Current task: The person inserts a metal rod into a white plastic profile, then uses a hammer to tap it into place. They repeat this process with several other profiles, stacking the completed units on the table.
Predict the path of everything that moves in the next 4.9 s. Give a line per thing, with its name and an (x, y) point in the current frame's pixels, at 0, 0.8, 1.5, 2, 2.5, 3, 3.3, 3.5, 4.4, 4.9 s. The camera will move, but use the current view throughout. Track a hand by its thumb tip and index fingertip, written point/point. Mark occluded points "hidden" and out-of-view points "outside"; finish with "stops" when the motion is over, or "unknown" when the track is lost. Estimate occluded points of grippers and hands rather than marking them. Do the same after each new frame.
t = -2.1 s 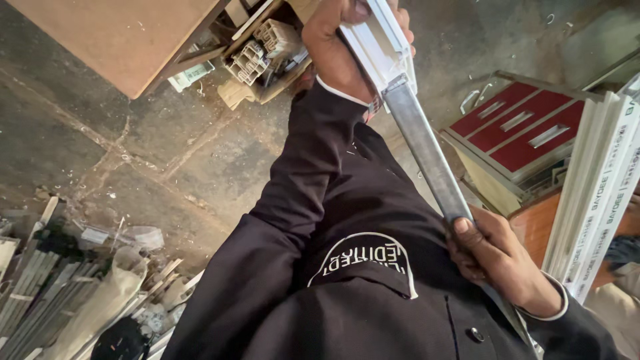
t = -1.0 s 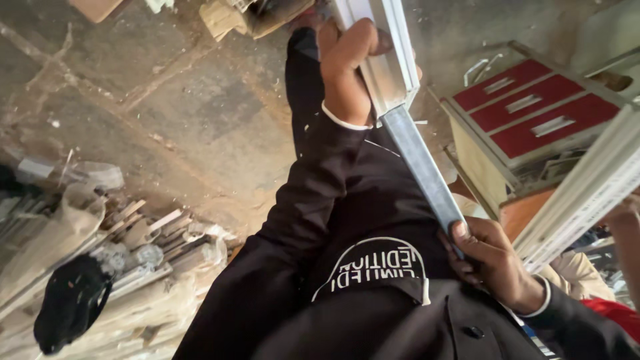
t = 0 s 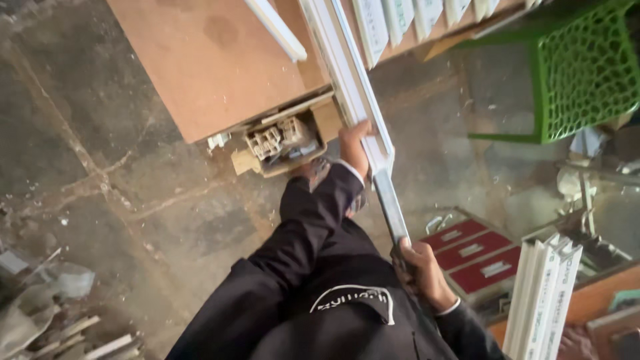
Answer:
white plastic profile: (345, 75) (358, 94) (376, 95) (379, 85) (376, 75) (383, 70) (388, 72) (389, 71) (388, 78) (374, 86)
long metal rod: (395, 220) (388, 210) (420, 183) (408, 229) (398, 219) (397, 216) (397, 215) (399, 214) (408, 218) (405, 213)
left hand: (366, 128)/(372, 133) (377, 129)/(368, 131) (375, 65)/(369, 76) (376, 55)/(370, 65) (368, 42)/(365, 54) (377, 46)/(372, 53) (383, 50)/(376, 52) (382, 51)/(378, 51) (384, 60)/(379, 70) (373, 67)/(367, 79)
right hand: (407, 238)/(402, 266) (387, 240)/(389, 245) (401, 272)/(405, 284) (425, 307)/(408, 298) (410, 313)/(402, 311) (410, 315)/(404, 298) (409, 311)/(400, 298) (412, 316)/(402, 299) (430, 309)/(419, 327) (431, 298)/(421, 314)

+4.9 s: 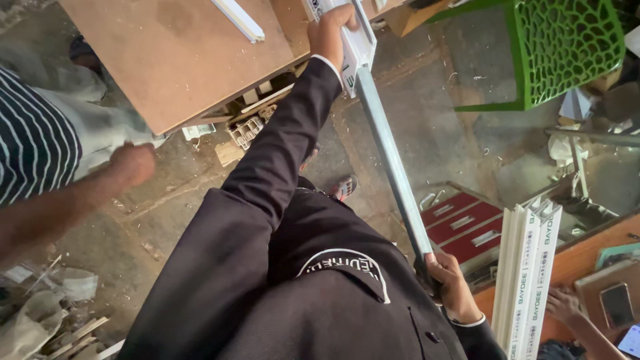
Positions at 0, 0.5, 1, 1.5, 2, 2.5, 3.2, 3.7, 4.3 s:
white plastic profile: (350, 35) (344, 33) (350, 21) (332, 7) (329, 6) (329, 31) outside outside outside
long metal rod: (396, 175) (393, 167) (407, 162) (397, 160) (376, 163) (376, 172) (379, 162) (382, 157) (387, 185)
left hand: (348, 14)/(343, 29) (347, 19)/(342, 34) (378, 63)/(371, 64) (372, 69)/(369, 73) (364, 79)/(356, 81) (370, 112)/(354, 113) (361, 71)/(354, 74) (332, 6)/(325, 10) outside
right hand: (429, 254)/(421, 273) (426, 233)/(422, 259) (416, 177)/(409, 199) (402, 193)/(396, 197) (376, 202)/(382, 208) (366, 186)/(372, 186) (385, 214)/(391, 213) (412, 243)/(411, 230) (429, 261)/(433, 254)

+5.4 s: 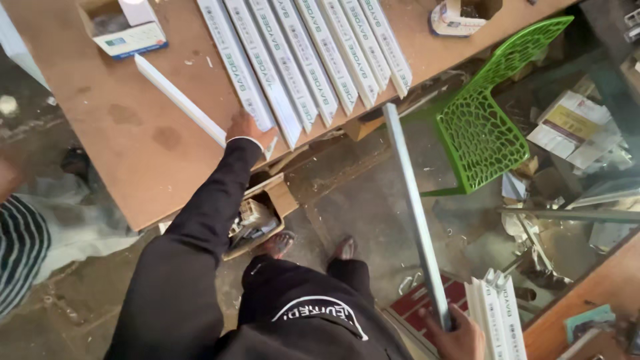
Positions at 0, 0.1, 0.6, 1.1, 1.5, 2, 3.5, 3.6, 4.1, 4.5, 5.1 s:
white plastic profile: (230, 55) (228, 55) (348, 126) stops
long metal rod: (418, 220) (437, 207) (533, 206) outside outside (596, 37) (549, 2) stops
short metal channel piece: hidden hidden hidden hidden hidden (580, 38) (517, 61) (545, 64) (516, 81) (473, 95) (449, 40)
left hand: (276, 127)/(247, 112) (269, 130)/(239, 112) (277, 242)/(256, 235) (331, 244)/(319, 237) (363, 237)/(351, 230) (362, 262)/(353, 263) (373, 214)/(363, 214) (375, 204)/(365, 203) (384, 160)/(377, 155) (384, 167)/(376, 161) (412, 104)/(403, 79)
right hand: (426, 307)/(441, 306) (435, 297)/(447, 301) (483, 263)/(492, 269) (591, 286)/(598, 292) (639, 265)/outside (544, 95)/(550, 95) (517, 67)/(522, 60) (549, 59)/(551, 54) (531, 61)/(509, 66) (469, 86)/(462, 82) (453, 12)/(449, 25)

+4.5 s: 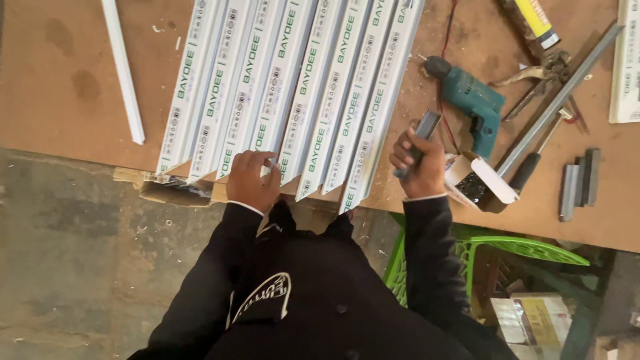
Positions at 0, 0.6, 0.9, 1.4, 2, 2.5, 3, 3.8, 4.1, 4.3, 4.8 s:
short metal channel piece: (418, 145) (433, 71) (446, 66) (456, 69) (412, 104) (366, 123) (368, 143) hidden hidden hidden hidden
white plastic profile: (385, 100) (385, 100) (385, 100) (385, 100) (385, 100) (385, 100) (385, 100) (389, 79) (387, 73) (381, 82) (369, 89)
left hand: (279, 164)/(275, 153) (362, 120)/(367, 87) (367, 127)/(371, 95) (406, 84)/(395, 66) (391, 114)/(385, 116) (336, 127)/(339, 132) (366, 138)/(350, 142) (383, 126)/(386, 89) (385, 128)/(387, 86) (386, 125)/(380, 86) (382, 119)/(373, 81)
right hand: (415, 131)/(413, 123) (449, 39)/(436, 52) (467, 36)/(453, 36) (496, 33)/(489, 31) (441, 69)/(431, 73) (368, 120)/(372, 109) (358, 146)/(370, 133) unknown

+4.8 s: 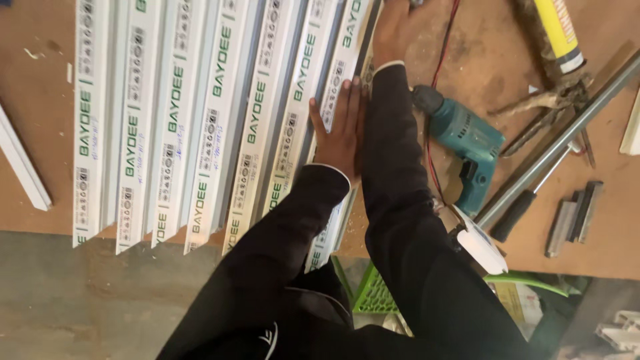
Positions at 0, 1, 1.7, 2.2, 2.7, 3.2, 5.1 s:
short metal channel piece: hidden outside (506, 185) (487, 206) (488, 217) (495, 220) outside
white plastic profile: (366, 80) (402, 101) (369, 120) (375, 119) (385, 96) (394, 91) (401, 124)
left hand: (367, 143)/(363, 91) (337, 223)/(334, 183) (316, 235)/(310, 236) (313, 237)/(320, 237) (326, 218)/(341, 225) (319, 211)/(339, 220) (368, 154)/(374, 113)
right hand: outside outside (578, 166)/(521, 183) (552, 188)/(508, 206) (556, 200)/(509, 217) (547, 202)/(509, 219) outside

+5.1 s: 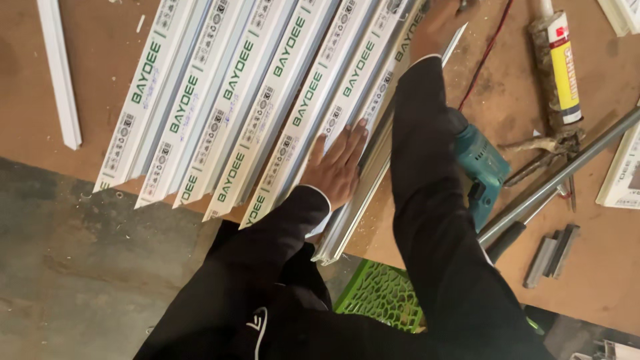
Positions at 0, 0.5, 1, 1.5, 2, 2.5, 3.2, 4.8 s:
short metal channel piece: (462, 5) (484, 140) (437, 249) (427, 269) (420, 269) (387, 272) (404, 258) hidden
white plastic profile: (385, 145) (367, 169) stops
white plastic profile: (378, 100) (337, 138) (324, 155) (337, 162) (339, 153) (361, 144) (369, 148) (377, 184)
white plastic profile: (342, 95) (342, 95) (342, 95) (342, 95) (342, 95) (342, 95) (342, 95) (373, 120)
left hand: (357, 174)/(363, 136) (295, 234)/(297, 205) (300, 246)/(277, 215) (303, 256)/(288, 220) (305, 246)/(292, 234) (321, 236)/(309, 217) (319, 253)/(313, 240) (317, 251)/(301, 218)
right hand: outside (544, 125)/(498, 136) (477, 237)/(447, 247) (451, 247)/(433, 259) (434, 248)/(422, 263) (401, 252)/(387, 265) (422, 238)/(406, 247) unknown

